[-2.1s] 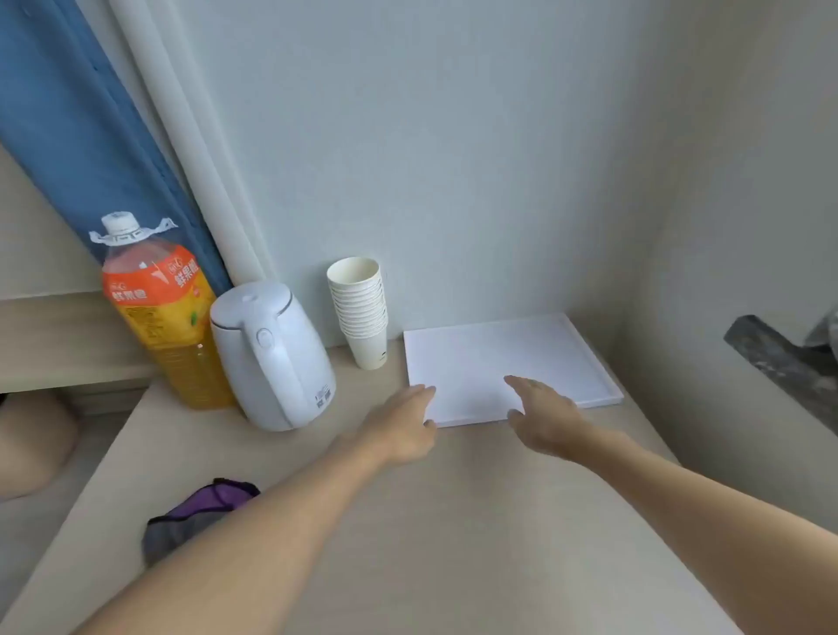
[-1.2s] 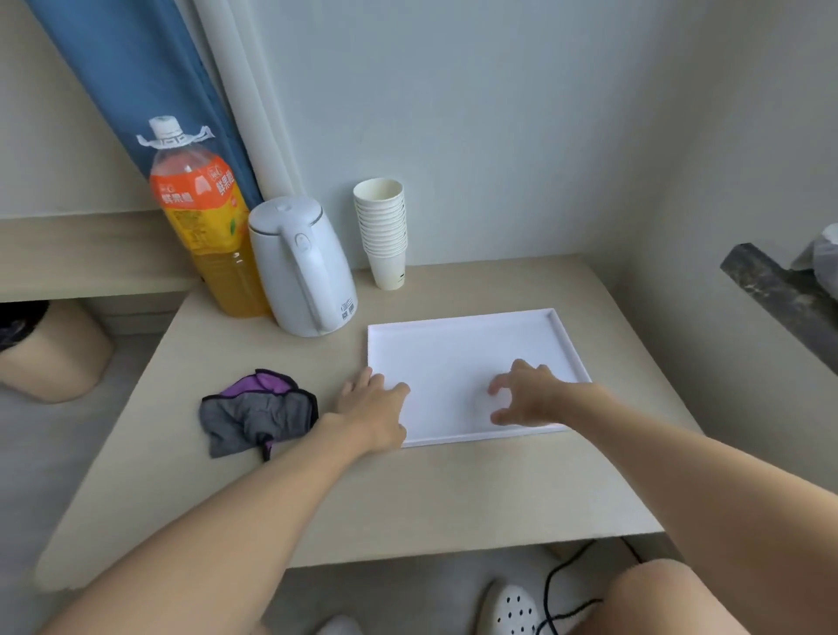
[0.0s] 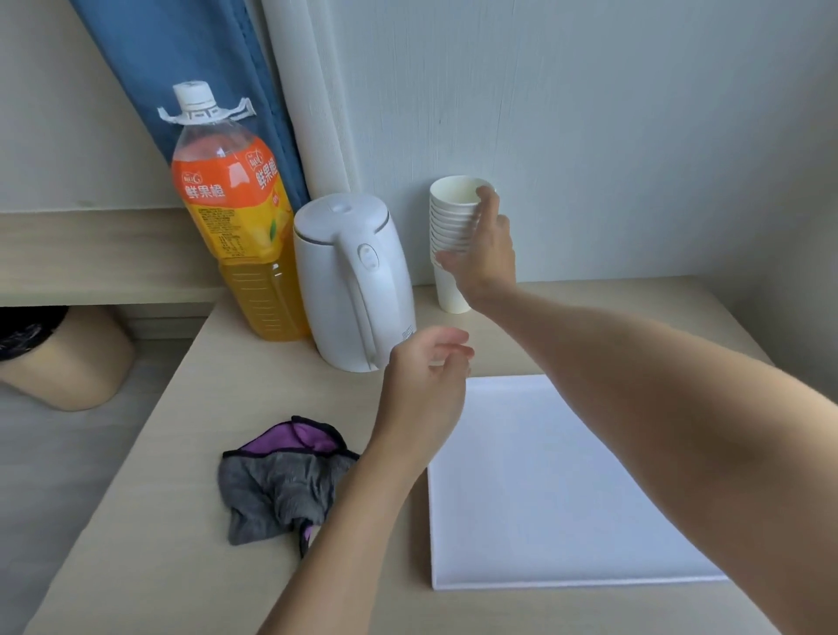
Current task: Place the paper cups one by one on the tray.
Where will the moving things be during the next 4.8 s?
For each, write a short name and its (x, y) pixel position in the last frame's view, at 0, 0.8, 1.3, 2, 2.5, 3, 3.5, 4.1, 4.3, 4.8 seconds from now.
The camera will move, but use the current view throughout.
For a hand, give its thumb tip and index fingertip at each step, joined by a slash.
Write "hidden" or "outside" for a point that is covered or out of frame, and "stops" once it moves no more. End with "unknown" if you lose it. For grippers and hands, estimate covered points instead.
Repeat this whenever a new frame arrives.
stack of white paper cups: (457, 244) (462, 397) (387, 417) (352, 426) (358, 436) (348, 436) (404, 449) (420, 450) (424, 442) (423, 443)
white paper cup: hidden hidden hidden (481, 385) (461, 379) (469, 381) stops
white paper cup: hidden hidden hidden hidden hidden hidden hidden (602, 344) (579, 399) (554, 397)
left hand: (455, 353)/(476, 338) (545, 424)/(460, 268) (449, 427)/(404, 294) (416, 399)/(338, 284) (424, 411)/(350, 294) (411, 414)/(339, 296) (472, 453)/(426, 329) (485, 441)/(444, 327) (488, 429)/(439, 320) (490, 430)/(435, 321)
right hand: (445, 254)/(477, 194) (486, 411)/(518, 305) (477, 326)/(462, 355) (490, 392)/(490, 377) (465, 422)/(486, 396) (483, 418)/(501, 380) (494, 369)/(476, 391) (583, 331)/(628, 315) (553, 398)/(592, 356) (538, 429)/(568, 397)

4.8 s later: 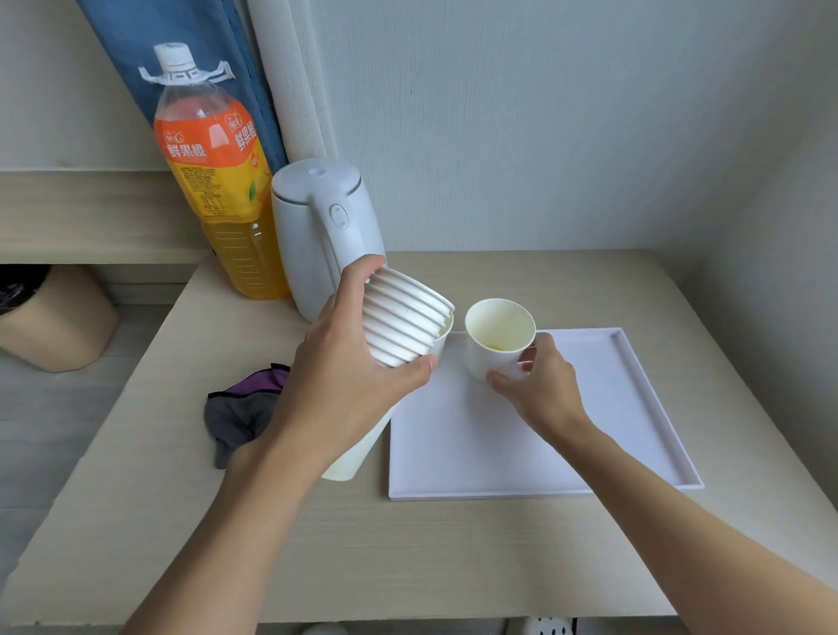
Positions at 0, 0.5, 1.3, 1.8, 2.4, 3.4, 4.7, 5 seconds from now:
stack of white paper cups: (380, 372) (368, 373) (396, 377) (429, 380) (426, 393) (429, 391) (446, 397) (456, 399)
white paper cup: (496, 339) (486, 331) (501, 317) stops
white paper cup: hidden hidden hidden hidden (604, 273) (563, 332) stops
left hand: (437, 361)/(391, 267) (424, 363)/(381, 267) (454, 370)/(410, 270) (494, 380)/(450, 284) (487, 385)/(453, 291) (488, 381)/(455, 289) (505, 390)/(477, 293) (520, 393)/(490, 294)
right hand: (490, 375)/(518, 349) (478, 365)/(506, 336) (502, 315)/(500, 304) (508, 323)/(490, 336) (597, 272)/(634, 262) (540, 364)/(568, 346) (563, 361)/(602, 330) (534, 335)/(510, 343)

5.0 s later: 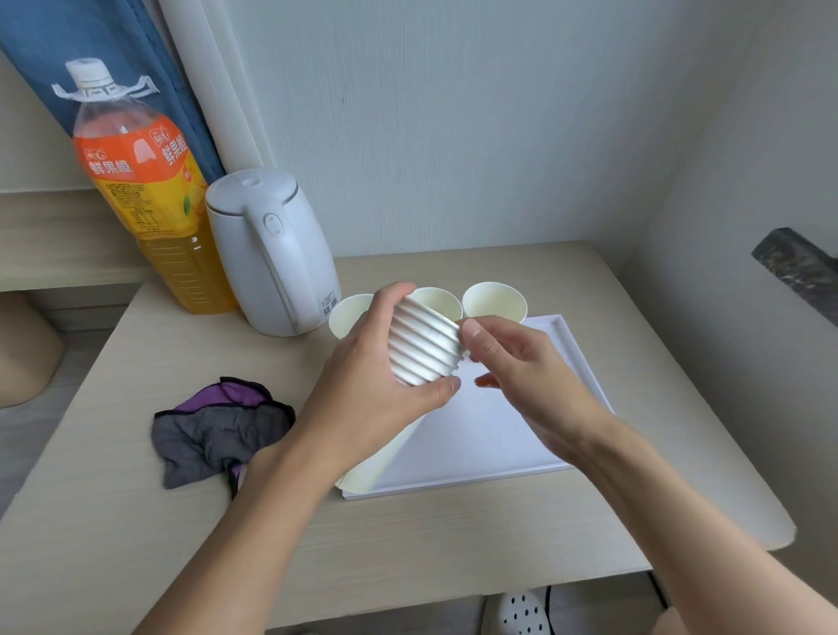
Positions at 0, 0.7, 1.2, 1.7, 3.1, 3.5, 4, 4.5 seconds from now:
stack of white paper cups: (394, 394) (401, 400) (399, 397) (396, 399) (432, 398) stops
white paper cup: hidden (471, 292) (440, 296) (447, 283) (600, 336) (597, 321) (586, 319) (585, 316)
left hand: (455, 383)/(420, 291) (462, 381)/(421, 271) (457, 377)/(430, 279) (456, 386)/(425, 301) (492, 387)/(454, 300) stops
right hand: (463, 327)/(443, 336) (502, 293)/(479, 317) (491, 295)/(469, 318) (493, 275)/(485, 287) (550, 363)/(581, 367) (539, 361)/(543, 375) (539, 361)/(539, 357) (540, 365)/(547, 354)

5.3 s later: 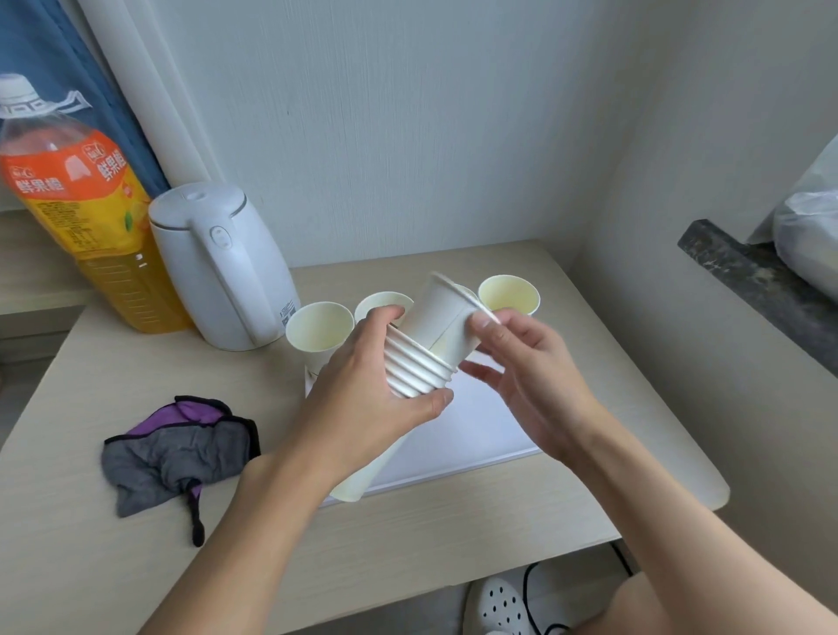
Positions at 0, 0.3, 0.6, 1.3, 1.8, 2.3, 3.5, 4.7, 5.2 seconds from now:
stack of white paper cups: (385, 414) (372, 420) (376, 422) (373, 423) (376, 424) (376, 425) (341, 425) (328, 457) (325, 456)
white paper cup: (443, 322) (506, 323) (502, 371) (498, 360) stops
white paper cup: hidden hidden hidden hidden hidden hidden hidden (419, 395) (426, 378)
left hand: (449, 392)/(408, 310) (434, 391)/(398, 309) (438, 394)/(400, 308) (434, 395)/(399, 309) (437, 395)/(402, 308) (437, 397)/(399, 307) (412, 395)/(342, 298) (399, 434)/(354, 320) (393, 433)/(352, 320)
right hand: (469, 319)/(475, 336) (520, 320)/(536, 316) (492, 385)/(527, 340) (490, 391)/(513, 370) (487, 387)/(510, 365) (507, 394)/(532, 368) (403, 360)/(397, 380) (405, 433)/(447, 392) (422, 417)/(448, 391)

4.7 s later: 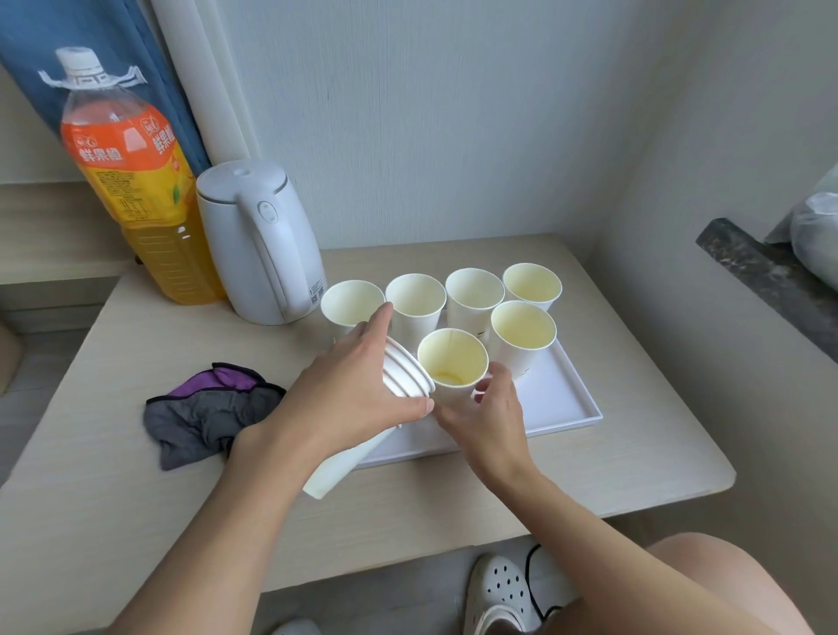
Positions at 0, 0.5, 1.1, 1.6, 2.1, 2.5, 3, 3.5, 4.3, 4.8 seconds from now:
stack of white paper cups: (367, 419) (363, 418) (360, 419) (363, 419) (338, 410) (329, 410) (276, 441) (281, 443) (287, 446) (292, 447)
white paper cup: (452, 367) (456, 353) (458, 345) stops
white paper cup: hidden hidden hidden hidden hidden hidden (377, 360) (386, 371) (394, 357) (394, 356)
left hand: (434, 400)/(393, 295) (428, 400)/(390, 295) (428, 403)/(390, 299) (428, 404)/(386, 304) (410, 383)/(353, 316) (402, 381)/(337, 293) (346, 416)/(302, 310) (352, 421)/(311, 314) (360, 427)/(323, 322) (362, 430)/(328, 324)
right hand: (432, 406)/(472, 370) (446, 393)/(471, 370) (449, 383)/(471, 380) (453, 394)/(476, 375) (400, 357)/(392, 398) (389, 344)/(382, 380) (381, 373)/(390, 368) (378, 414)/(424, 380) (393, 390)/(424, 378) (393, 387)/(420, 376)

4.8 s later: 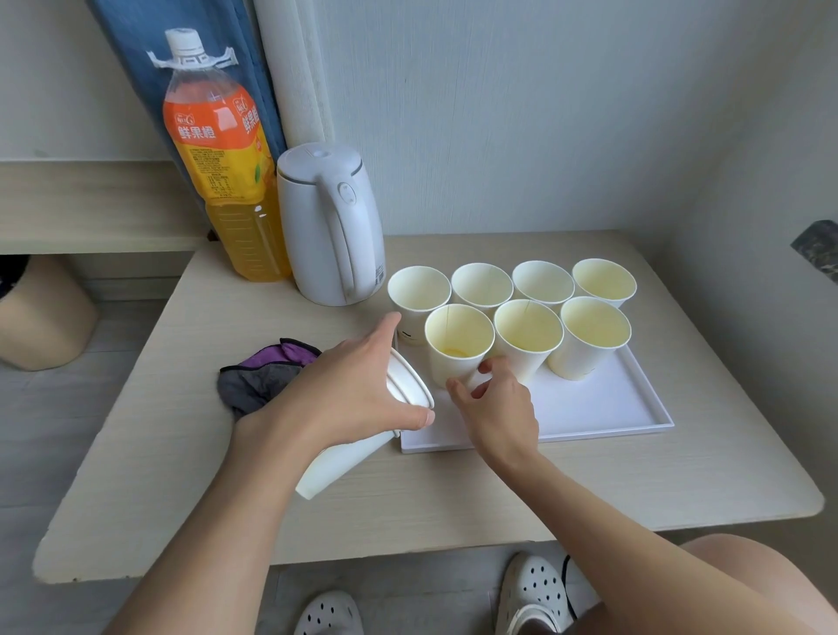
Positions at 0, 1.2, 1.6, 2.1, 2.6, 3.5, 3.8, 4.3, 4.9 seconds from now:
stack of white paper cups: (361, 424) (375, 424) (373, 425) (381, 426) (383, 427) (388, 429) (426, 418) (430, 425) (443, 416)
white paper cup: (457, 344) hidden (486, 351) stops
white paper cup: hidden (450, 342) (528, 363) (521, 391) (513, 390) (513, 392) (519, 406) stops
left hand: (432, 414)/(398, 307) (459, 409)/(427, 294) (455, 408)/(427, 296) (464, 410)/(444, 301) (467, 413)/(448, 304) (474, 414)/(457, 304) (516, 410)/(479, 281) (505, 390)/(461, 266) (513, 379)/(475, 254)
right hand: (454, 375)/(480, 366) (485, 327)/(481, 355) (540, 390)/(543, 383) (513, 413)/(541, 370) (501, 420)/(540, 351) (495, 421)/(537, 353) (528, 391)/(504, 377) (503, 387)/(480, 395) (520, 374)/(494, 383)

